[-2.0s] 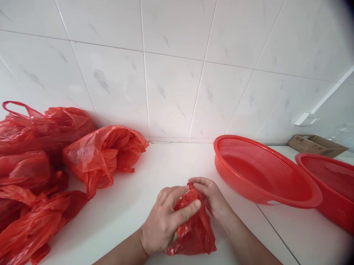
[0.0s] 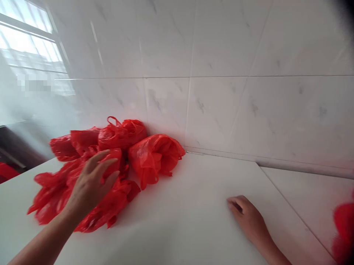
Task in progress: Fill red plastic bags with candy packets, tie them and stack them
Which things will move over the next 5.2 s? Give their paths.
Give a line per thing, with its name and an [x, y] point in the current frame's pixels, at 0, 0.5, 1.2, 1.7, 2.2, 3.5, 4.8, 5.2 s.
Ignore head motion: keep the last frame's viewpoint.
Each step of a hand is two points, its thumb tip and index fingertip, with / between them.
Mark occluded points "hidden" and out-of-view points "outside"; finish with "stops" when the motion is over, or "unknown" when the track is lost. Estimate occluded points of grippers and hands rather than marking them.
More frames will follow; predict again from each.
red plastic bag with loop handles: hidden hidden hidden hidden [148, 133] [229, 193] [222, 217] [260, 226]
open red bag stuffed with spare bags: [155, 158] [156, 154] [162, 158] [158, 165] stops
left hand: [116, 171]/[118, 161] [167, 169]/[169, 159] [140, 143]/[138, 140] [153, 171]/[148, 162] [137, 143]/[136, 139] [186, 185]/[184, 186] [198, 192]/[189, 202] [245, 233]/[236, 243]
right hand: [231, 203]/[227, 204] [235, 205]/[229, 204] [233, 204]/[228, 206] [235, 206]/[229, 207] [236, 205]/[231, 204] [285, 226]/[284, 229] [255, 225]/[260, 209] [229, 237]/[217, 236]

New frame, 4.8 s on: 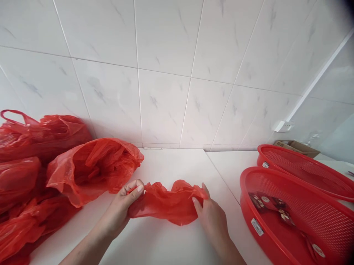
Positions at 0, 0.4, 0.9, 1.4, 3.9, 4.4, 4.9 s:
red plastic bag with loop handles: [169, 202] [191, 199] [187, 200] [179, 219] [180, 211] stops
handful of candy packets: [272, 207] [272, 207] [272, 207] [272, 207] [272, 207] [264, 198] [258, 192]
left hand: [145, 187]/[136, 199] [176, 209]/[173, 219] [150, 193]/[146, 181] [176, 207]/[183, 196] [161, 223]/[171, 225] [162, 224]/[171, 225] [164, 228]/[174, 228]
right hand: [195, 199]/[199, 185] [171, 217]/[162, 220] unknown

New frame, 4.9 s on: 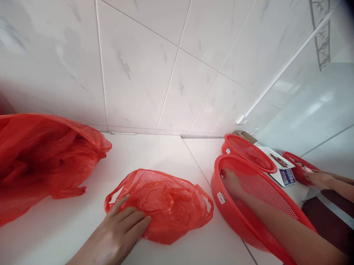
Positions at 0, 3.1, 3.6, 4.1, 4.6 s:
red plastic bag with loop handles: [163, 206] [160, 208] [157, 208] [165, 209] [166, 213]
handful of candy packets: [224, 174] [158, 205] [158, 205] [158, 205] [152, 201]
single dark red candy packet: hidden [227, 184] [179, 203] hidden hidden
left hand: [142, 229]/[153, 226] [139, 231]/[151, 230] [142, 235]/[150, 236] [126, 197]/[114, 176] [136, 149]/[136, 129]
right hand: [223, 175]/[219, 178] [230, 177]/[227, 181] [177, 213]/[169, 191] [206, 212]/[216, 188] [232, 173]/[226, 179]

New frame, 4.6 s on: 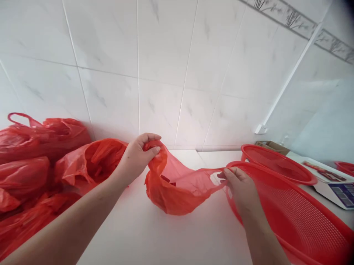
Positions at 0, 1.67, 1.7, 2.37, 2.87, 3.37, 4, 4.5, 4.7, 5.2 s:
red plastic bag with loop handles: [177, 188] [175, 191] [175, 192] [177, 198] [173, 194] [169, 191] [165, 190] [170, 194] [170, 195] [167, 196]
right hand: [227, 168]/[225, 174] [191, 178]/[187, 177] [192, 178]/[188, 177] [191, 181]/[186, 179] [193, 178]/[188, 179] [190, 180]/[189, 183] [173, 171]/[167, 175] [170, 171]/[172, 180] [169, 175]/[169, 179] [166, 181]/[165, 174]

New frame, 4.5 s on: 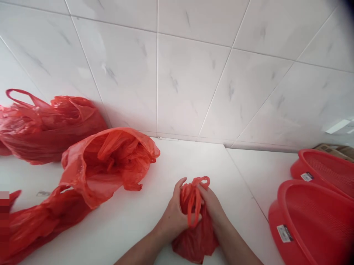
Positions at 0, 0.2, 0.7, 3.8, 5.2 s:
red plastic bag with loop handles: [195, 228] [194, 230] [191, 229] outside outside
open red bag stuffed with spare bags: [110, 163] [110, 163] [110, 163] [118, 163] [159, 170]
left hand: [202, 214]/[186, 180] [190, 196]/[191, 184] [184, 189]/[187, 184] [86, 177]/[61, 154] [128, 168]/[123, 157]
right hand: [194, 182]/[195, 194] [192, 189]/[192, 193] [188, 199]/[187, 184] [167, 197]/[165, 194] [170, 186]/[183, 167]

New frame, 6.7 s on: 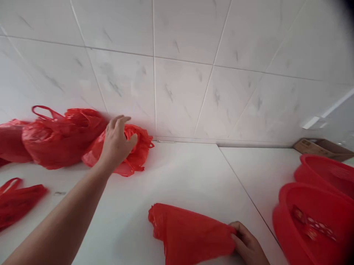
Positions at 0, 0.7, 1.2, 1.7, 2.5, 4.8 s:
empty red plastic bag: hidden [193, 206] [204, 203] [194, 207] [186, 211] [181, 208]
left hand: [136, 137]/[132, 125] [179, 199]/[174, 214] [192, 216]/[180, 219] [157, 184]/[156, 182] unknown

